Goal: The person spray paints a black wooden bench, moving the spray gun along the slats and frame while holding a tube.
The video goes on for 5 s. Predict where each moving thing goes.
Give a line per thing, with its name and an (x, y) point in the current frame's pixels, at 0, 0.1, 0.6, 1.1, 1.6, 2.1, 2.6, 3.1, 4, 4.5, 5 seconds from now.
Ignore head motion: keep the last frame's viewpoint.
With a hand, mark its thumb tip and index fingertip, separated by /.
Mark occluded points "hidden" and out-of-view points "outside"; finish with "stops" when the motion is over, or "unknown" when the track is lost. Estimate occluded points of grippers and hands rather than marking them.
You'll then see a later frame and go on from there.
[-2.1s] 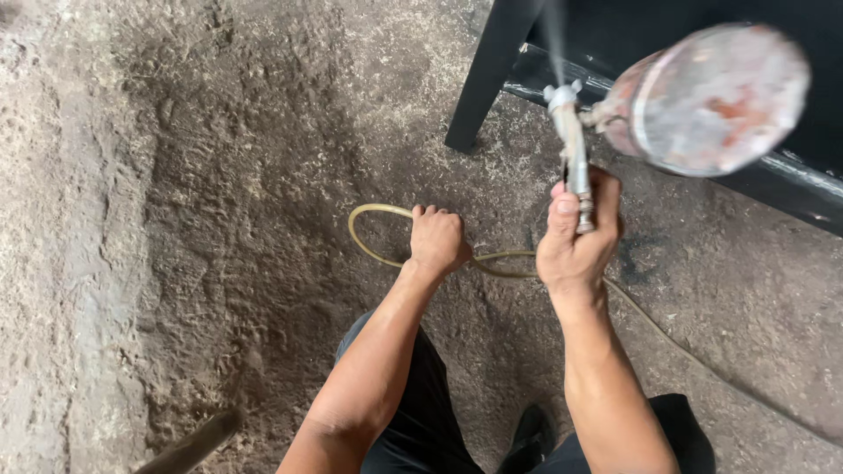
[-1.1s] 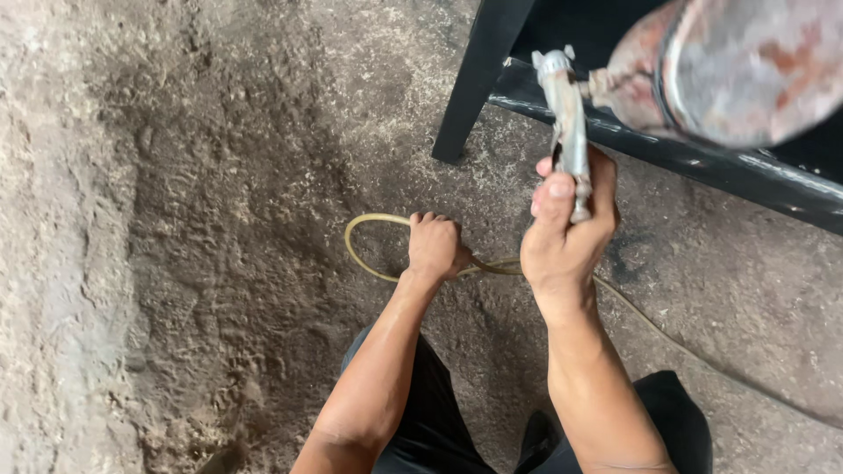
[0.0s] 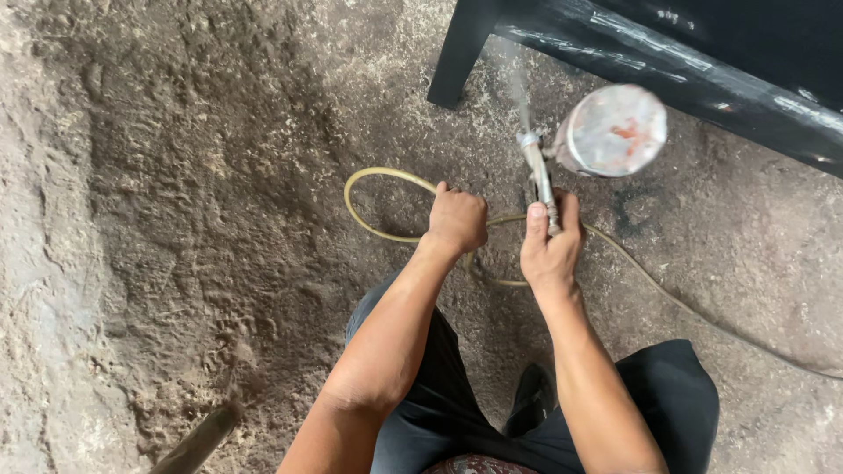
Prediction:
metal spray gun with paint cup: (539, 163) (551, 155) (525, 176) (577, 193) (557, 196) (609, 205) (522, 198) (554, 190) (621, 197) (640, 195) (671, 194)
yellow air hose: (423, 182) (423, 182) (415, 183) (443, 189) (443, 189) (456, 191) (435, 195) (426, 189) (441, 183) stops
left hand: (473, 230)/(471, 226) (472, 228)/(469, 225) (466, 226)/(463, 224) (485, 234)/(483, 232) (487, 236)/(486, 231) (497, 236)/(495, 235) (478, 237)/(478, 234) (473, 226)/(472, 226) (487, 221)/(483, 219) stops
right hand: (535, 205)/(541, 200) (550, 205)/(555, 192) (524, 216)/(529, 203) (567, 232)/(576, 218) (554, 236)/(556, 226) (596, 245)/(596, 236) (523, 228)/(531, 222) (551, 229)/(553, 216) (610, 235)/(606, 228) (630, 236)/(621, 226) (656, 228)/(646, 228)

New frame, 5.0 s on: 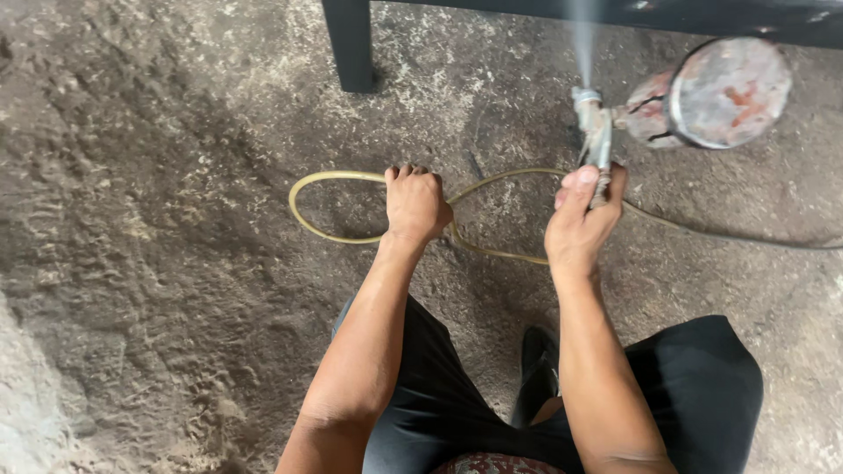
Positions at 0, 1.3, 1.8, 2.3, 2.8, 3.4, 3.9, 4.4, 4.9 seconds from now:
metal spray gun with paint cup: (597, 125) outside outside outside (808, 3) (683, 79) (574, 155) (593, 173) (615, 152)
yellow air hose: (374, 176) (368, 167) (381, 165) (396, 165) (408, 164) (405, 168) (383, 178) (397, 176) (395, 172)
left hand: (434, 202)/(432, 200) (459, 188)/(449, 180) (466, 187)/(464, 180) (479, 192)/(477, 183) (483, 195)/(485, 186) (479, 191)/(473, 186) (449, 208)/(445, 204) (460, 207)/(455, 204) (458, 204)/(455, 203)
right hand: (589, 168)/(583, 168) outside outside outside outside (686, 115)/(664, 120) (573, 210)/(579, 188) (592, 218)/(598, 198) (617, 206)/(615, 188)

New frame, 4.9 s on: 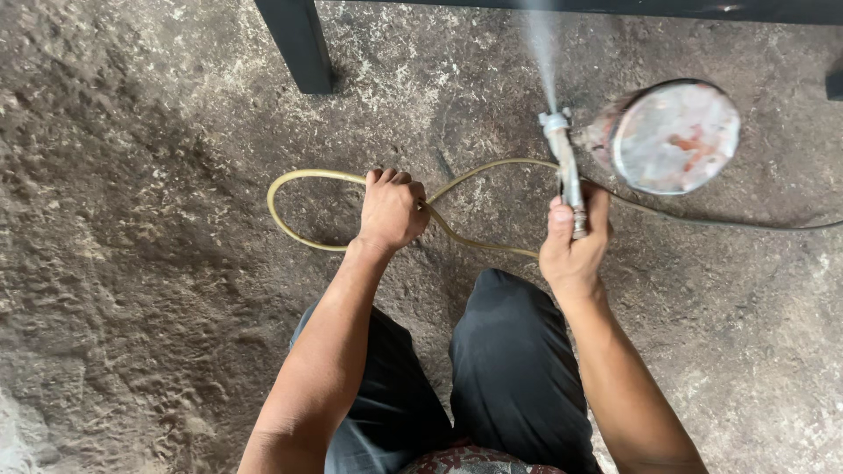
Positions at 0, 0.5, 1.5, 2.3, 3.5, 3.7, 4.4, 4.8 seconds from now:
metal spray gun with paint cup: (564, 151) (614, 144) (689, 153) (612, 147) (650, 108) (632, 112) (653, 140) (632, 137)
yellow air hose: (353, 178) (369, 177) (415, 178) (509, 144) (494, 177) (494, 184) (492, 184) (467, 178)
left hand: (421, 207)/(418, 206) (437, 207)/(433, 203) (479, 215)/(476, 205) (578, 188)/(582, 171) (585, 198)/(596, 183) (591, 201)/(601, 193) (579, 223)/(588, 205) (532, 207)/(524, 209)
right hand: (566, 208)/(569, 187) (608, 198)/(604, 183) (693, 197)/(672, 178) (614, 180)/(615, 161) (698, 141)/(627, 125) (683, 146)/(609, 131) (680, 184)/(632, 164) (638, 183)/(624, 167)

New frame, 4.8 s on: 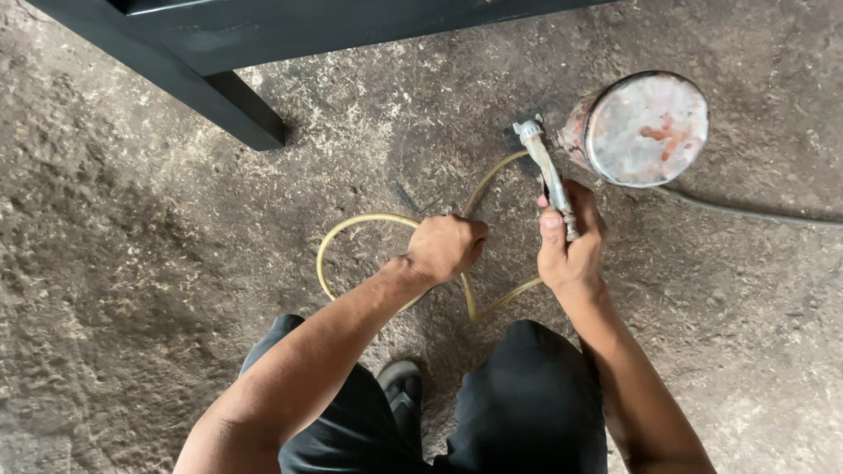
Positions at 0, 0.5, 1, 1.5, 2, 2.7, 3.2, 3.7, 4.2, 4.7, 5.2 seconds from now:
metal spray gun with paint cup: (545, 161) (554, 166) (552, 173) (566, 174) (553, 155) (540, 166) (611, 151) (710, 133) (696, 143) (772, 131) (772, 126)
yellow air hose: (403, 220) (410, 221) (438, 238) (448, 235) (405, 196) (396, 204) (394, 201) (496, 190) (496, 193) (506, 194) (504, 196)
left hand: (479, 241)/(472, 244) (486, 242)/(477, 243) (543, 253)/(557, 250) (548, 258)/(558, 246) (467, 273)/(462, 259) (454, 245)/(451, 245) (460, 227)/(457, 230) (488, 186)/(487, 181) stops
right hand: (556, 215)/(550, 193) (562, 218)/(558, 201) (589, 219)/(546, 196) (600, 217)/(554, 193) (563, 210)/(559, 189) (550, 214)/(550, 193) (604, 195)/(596, 184) (709, 168)/(691, 157) (696, 187)/(678, 169) (768, 163)/(735, 160) (768, 168)/(736, 158)

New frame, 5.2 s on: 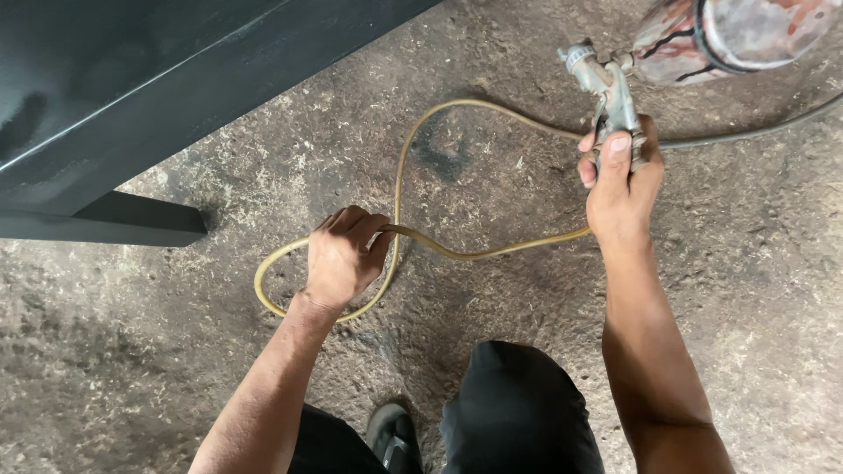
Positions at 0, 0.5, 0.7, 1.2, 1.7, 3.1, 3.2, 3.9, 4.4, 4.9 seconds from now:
metal spray gun with paint cup: (614, 90) (561, 125) (503, 167) (571, 105) (520, 121) (687, 10) (663, 37) (692, 7) (440, 97) outside
yellow air hose: (402, 230) (397, 233) (392, 234) (385, 231) (383, 233) (422, 234) (425, 234) (419, 239) (285, 413) (311, 387)
left hand: (388, 229)/(385, 226) (384, 232)/(381, 228) (382, 234)/(380, 232) (375, 231)/(374, 228) (372, 233)/(369, 231) (411, 234)/(406, 235) (413, 233)/(408, 235) (407, 245)/(404, 240) (269, 419)/(252, 420) (290, 400)/(267, 404)
right hand: (620, 137)/(601, 126) (573, 173)/(562, 150) (527, 208)/(518, 189) (581, 163)/(566, 150) (534, 182)/(529, 157) (690, 59)/(668, 70) (679, 79)/(656, 86) (696, 56)/(665, 72) (460, 153)/(476, 170) outside

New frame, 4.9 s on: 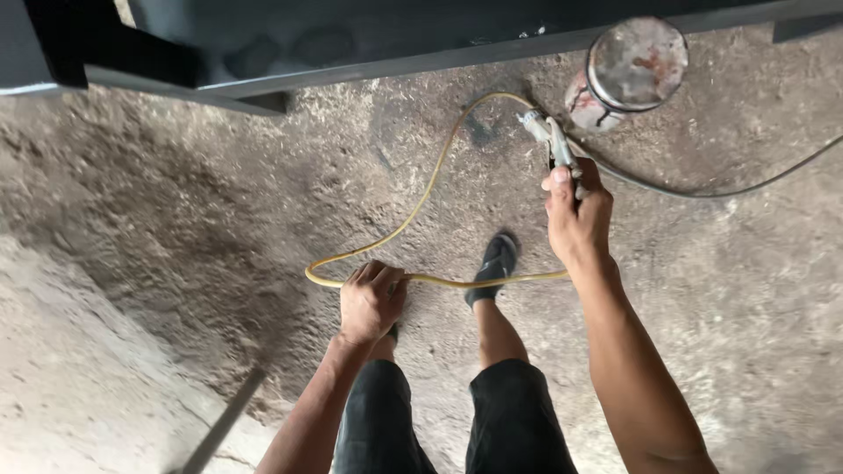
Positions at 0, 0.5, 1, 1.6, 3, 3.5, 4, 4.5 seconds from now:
metal spray gun with paint cup: (556, 137) (584, 95) (658, 87) (719, 106) outside outside outside outside
yellow air hose: (416, 276) (471, 272) (494, 270) (533, 258) (620, 181) (723, 97) (776, 90) (802, 71)
left hand: (406, 278)/(400, 277) (461, 275)/(454, 274) (483, 272)/(478, 269) (520, 259)/(516, 254) (601, 175)/(597, 168) (708, 104)/(700, 103) (760, 97)/(749, 98) (783, 83)/(773, 82)
right hand: (557, 165)/(556, 166) (594, 120)/(590, 137) (665, 110)/(655, 131) (721, 134)/(693, 153) outside outside outside outside

